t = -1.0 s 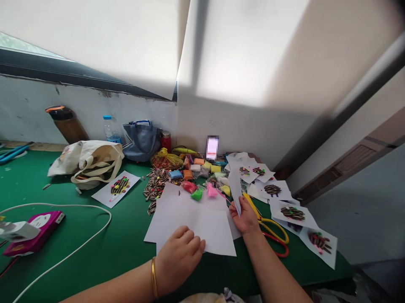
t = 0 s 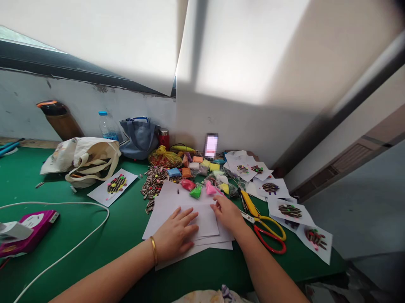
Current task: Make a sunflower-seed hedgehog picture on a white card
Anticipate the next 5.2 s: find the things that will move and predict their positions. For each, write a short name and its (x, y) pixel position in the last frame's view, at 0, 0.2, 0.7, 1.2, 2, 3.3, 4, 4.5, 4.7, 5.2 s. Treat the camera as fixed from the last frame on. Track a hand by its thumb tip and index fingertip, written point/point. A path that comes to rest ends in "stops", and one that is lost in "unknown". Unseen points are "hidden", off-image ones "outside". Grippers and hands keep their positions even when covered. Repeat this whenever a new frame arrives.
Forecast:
small white card: (202, 220) (193, 211) stops
black pen: (244, 205) (243, 199) (241, 188) (223, 198) (213, 206) (200, 220) stops
left hand: (193, 244)/(200, 230) (192, 244)/(198, 230) (187, 240)/(193, 219) (186, 236)/(190, 216) (184, 226)/(187, 211) (181, 228)/(186, 211) (181, 228)/(187, 211) unknown
right hand: (214, 205)/(213, 201) (239, 201)/(241, 200) (243, 196)/(245, 181) (216, 194)/(213, 196) (204, 206)/(202, 204) (191, 221)/(189, 222) stops

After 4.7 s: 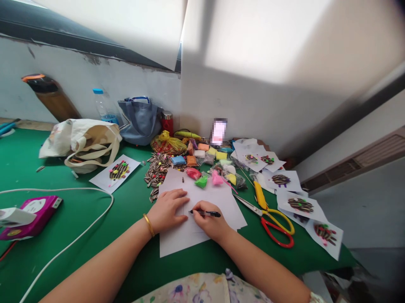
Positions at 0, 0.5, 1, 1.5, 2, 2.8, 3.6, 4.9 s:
right hand: (196, 211)/(193, 213) (199, 210)/(196, 212) (200, 207)/(197, 208) stops

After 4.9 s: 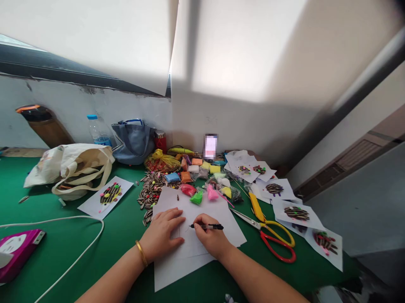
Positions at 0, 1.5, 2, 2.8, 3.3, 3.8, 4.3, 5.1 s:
black pen: (207, 226) (208, 226) (211, 226) (209, 230) (212, 231) (205, 235) (204, 235) (208, 232)
right hand: (197, 225)/(194, 227) (198, 224)/(195, 226) (200, 224)/(197, 225) (198, 229)/(195, 230) (200, 228)/(200, 229) (195, 233)/(195, 236) (194, 234)/(194, 236) (200, 231)/(200, 234)

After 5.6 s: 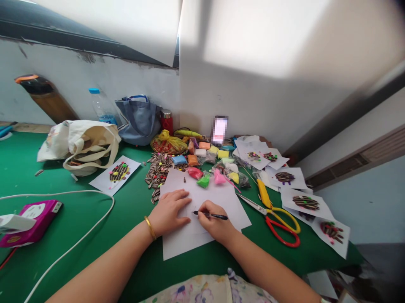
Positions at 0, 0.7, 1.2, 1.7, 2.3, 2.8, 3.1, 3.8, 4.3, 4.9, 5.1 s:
right hand: (200, 214)/(200, 215) (200, 214)/(199, 215) (207, 210)/(207, 213) (207, 211)/(207, 213) (206, 206)/(205, 209) (204, 207)/(204, 209) (206, 207)/(206, 209) (208, 207)/(208, 210) (208, 209)/(209, 212) (205, 207)/(203, 210) (204, 207)/(203, 209)

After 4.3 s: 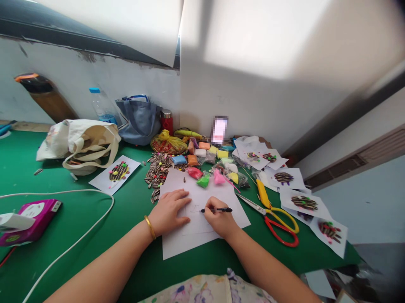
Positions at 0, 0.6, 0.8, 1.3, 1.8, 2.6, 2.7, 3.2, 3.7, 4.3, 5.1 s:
black pen: (216, 210) (213, 209) (212, 209) (214, 205) (224, 203) (224, 212) (220, 213) (220, 212) (227, 208) stops
right hand: (208, 209)/(209, 212) (204, 207)/(203, 209) (204, 207)/(203, 209) (206, 203)/(205, 203) (216, 200)/(216, 202) (213, 210)/(213, 214) (210, 212)/(209, 214) (210, 211)/(211, 214) (219, 206)/(220, 210) (222, 203)/(222, 207) (222, 205)/(223, 209)

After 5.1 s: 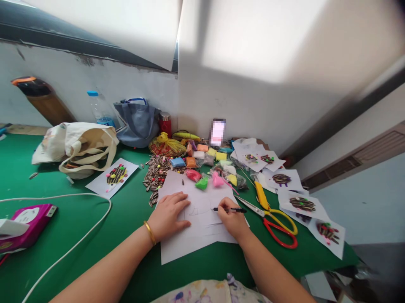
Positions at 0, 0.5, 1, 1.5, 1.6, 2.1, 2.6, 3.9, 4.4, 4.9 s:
black pen: (229, 210) (231, 210) (221, 216) (221, 216) (221, 216) (222, 216) (222, 216) (228, 212) stops
right hand: (220, 207)/(222, 211) (221, 207)/(221, 211) (212, 213)/(212, 216) (212, 214)/(211, 217) (212, 214)/(212, 217) (212, 215)/(212, 217) (213, 214)/(212, 217) (218, 209)/(219, 214) stops

